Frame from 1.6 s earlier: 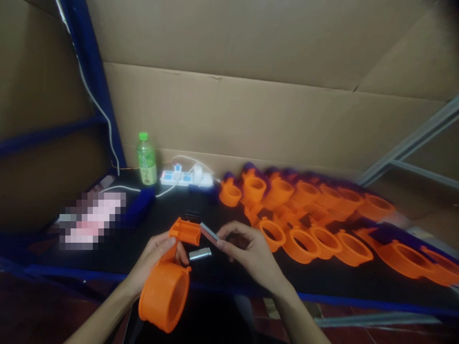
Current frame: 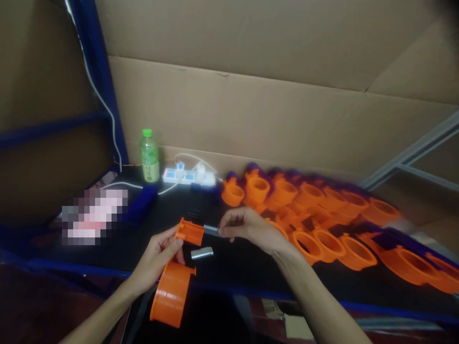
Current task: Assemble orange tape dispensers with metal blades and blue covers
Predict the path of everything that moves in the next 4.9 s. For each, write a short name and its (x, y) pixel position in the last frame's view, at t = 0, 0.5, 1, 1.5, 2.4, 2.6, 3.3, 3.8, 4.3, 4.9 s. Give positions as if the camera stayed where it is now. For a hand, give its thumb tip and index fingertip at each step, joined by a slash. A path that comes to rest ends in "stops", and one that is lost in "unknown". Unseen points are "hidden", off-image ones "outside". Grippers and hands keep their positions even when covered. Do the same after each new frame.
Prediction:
orange tape dispenser body: (175, 277) (181, 280) (178, 278) (164, 263) (177, 267) (178, 266) (166, 270) (165, 270) (172, 263) (171, 267)
metal blade: (211, 230) (205, 229) (190, 222) (175, 211) (177, 215) (176, 215) (169, 215) (171, 216) (168, 213) (167, 215)
black plastic strip: hidden hidden hidden hidden (179, 219) (177, 219) (171, 221) (171, 222) (169, 218) (167, 221)
small blue end cap: hidden hidden hidden hidden hidden hidden hidden (218, 198) (188, 211) (175, 222)
left hand: (185, 238)/(191, 235) (186, 241)/(190, 222) (185, 236)/(190, 224) (167, 223)/(174, 227) (177, 226)/(178, 221) (178, 228)/(179, 222) (167, 222)/(170, 223) (166, 219)/(178, 229) (164, 216)/(174, 225) (163, 217)/(167, 229)
right hand: (217, 232)/(220, 231) (212, 231)/(214, 233) (199, 216)/(199, 221) (201, 209)/(197, 206) (190, 222)/(185, 214) (187, 222)/(182, 214) (213, 200)/(206, 192) (218, 203)/(214, 201) (192, 213)/(187, 209) (184, 231)/(178, 226)

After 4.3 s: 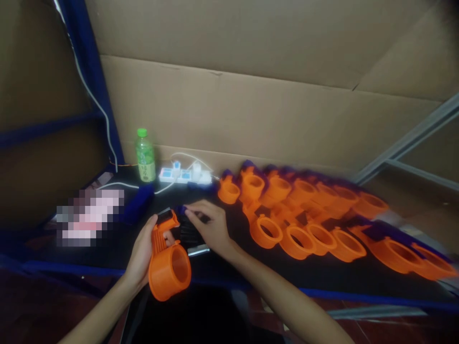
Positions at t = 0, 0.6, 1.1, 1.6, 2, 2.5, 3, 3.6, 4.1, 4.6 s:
orange tape dispenser body: (169, 260) (168, 264) (165, 270) (156, 259) (159, 267) (164, 265) (181, 255) (181, 260) (180, 257) (176, 265)
small blue end cap: (184, 209) (171, 220) (166, 221) (157, 214) (159, 221) (153, 221) (155, 220) (152, 226) (154, 248) (155, 255)
blue plastic cover: hidden hidden hidden (145, 192) (145, 191) (171, 174) (170, 216) (177, 223) (184, 236) (186, 253)
left hand: (160, 214)/(170, 223) (159, 216)/(163, 227) (161, 215)/(170, 231) (158, 218)/(169, 213) (160, 214)/(171, 212) (154, 212)/(165, 206) (155, 215)/(163, 205) (149, 219)/(151, 205) (149, 235)/(146, 209) (151, 245)/(152, 210)
right hand: (187, 211)/(183, 207) (180, 229)/(174, 224) (179, 232)/(170, 226) (164, 181)/(161, 185) (143, 185)/(148, 185) (174, 162)/(173, 159) (170, 228)/(175, 217) (166, 230)/(178, 220) (167, 251)/(181, 224) (177, 231)/(179, 226)

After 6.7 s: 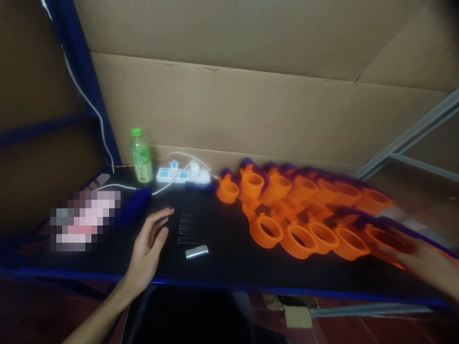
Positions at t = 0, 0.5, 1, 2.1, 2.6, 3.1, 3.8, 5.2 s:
orange tape dispenser body: (349, 243) (349, 243) (362, 236) (166, 267) (169, 268) (167, 271) (171, 278) (181, 284)
metal blade: hidden hidden hidden (191, 254) (192, 253) (198, 227) (196, 227) (186, 226)
left hand: (167, 226)/(169, 211) (165, 226)/(169, 214) (166, 226)/(173, 218) (164, 221)/(178, 227) (167, 221)/(177, 225) (167, 222)/(179, 227) (173, 232)/(183, 235) (184, 237)/(189, 241)

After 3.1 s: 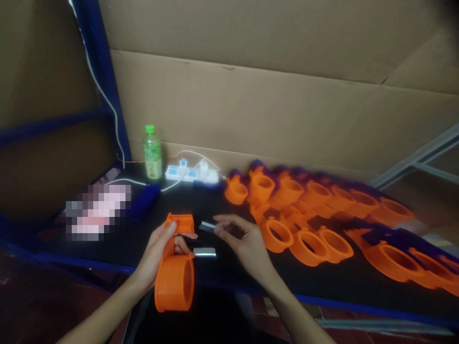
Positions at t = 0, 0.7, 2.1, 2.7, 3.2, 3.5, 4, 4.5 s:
orange tape dispenser body: (175, 268) (180, 275) (190, 282) (190, 283) (182, 273) (185, 268) (190, 263) (190, 266)
metal blade: (208, 226) (207, 226) (196, 225) (188, 226) (181, 217) (178, 214) stops
left hand: (178, 219)/(188, 225) (183, 230)/(193, 234) (194, 235)/(197, 239) (196, 237)/(199, 236) (184, 224)/(189, 229) (181, 220)/(187, 227) (186, 224)/(187, 217) (185, 224)/(187, 221)
right hand: (215, 228)/(214, 219) (214, 226)/(212, 218) (202, 229)/(192, 217) (192, 232)/(181, 219) (202, 216)/(198, 211) (206, 208)/(202, 202) (193, 220)/(187, 212) (190, 224)/(178, 215)

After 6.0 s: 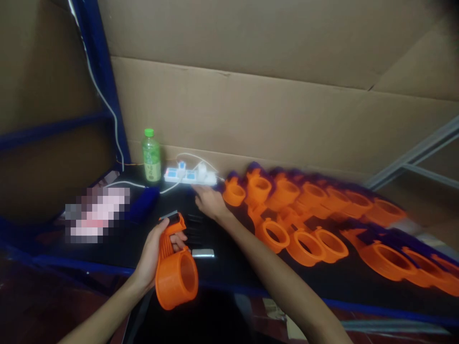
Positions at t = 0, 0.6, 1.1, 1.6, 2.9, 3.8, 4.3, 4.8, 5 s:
orange tape dispenser body: (175, 268) (179, 260) (178, 253) (180, 258) hidden (169, 274) (168, 265) stops
metal blade: (169, 215) (166, 213) (161, 209) (160, 213) hidden hidden hidden hidden hidden
black plastic strip: (173, 220) (170, 217) (163, 214) (165, 216) hidden hidden hidden hidden hidden
small blue end cap: hidden (198, 193) (170, 206) (175, 212) (180, 222) (170, 222) (156, 221) stops
left hand: (170, 218)/(182, 233) (166, 216)/(182, 225) (161, 213)/(173, 212) (168, 215)/(175, 222) unknown
right hand: (198, 196)/(192, 187) (198, 189)/(194, 189) (180, 215)/(172, 207) (178, 222)/(175, 206) (186, 232)/(180, 218) (178, 230)/(169, 217) (161, 210)/(156, 191) (152, 189)/(157, 176) (159, 184)/(161, 171)

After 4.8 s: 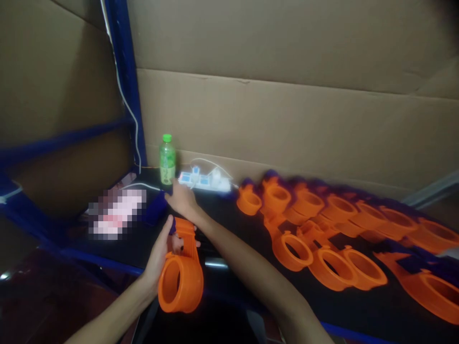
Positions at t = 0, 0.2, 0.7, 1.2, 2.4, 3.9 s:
orange tape dispenser body: (181, 272) (180, 272) (195, 258) (199, 262) (191, 257) (217, 240)
small blue end cap: (172, 226) (172, 226) (171, 222) (169, 228) (167, 252) (187, 217)
blue plastic cover: (164, 197) (166, 194) (188, 221) (192, 228) (200, 246) (208, 216)
left hand: (173, 216)/(192, 229) (173, 215)/(192, 229) (171, 216)/(186, 216) (173, 220)/(180, 213) (183, 246)/(167, 214) (176, 224)/(167, 205)
right hand: (166, 192)/(171, 180) (173, 188)/(175, 175) (186, 223)/(187, 216) (185, 235)/(182, 220) (189, 230)/(186, 223) (223, 258)/(221, 221)

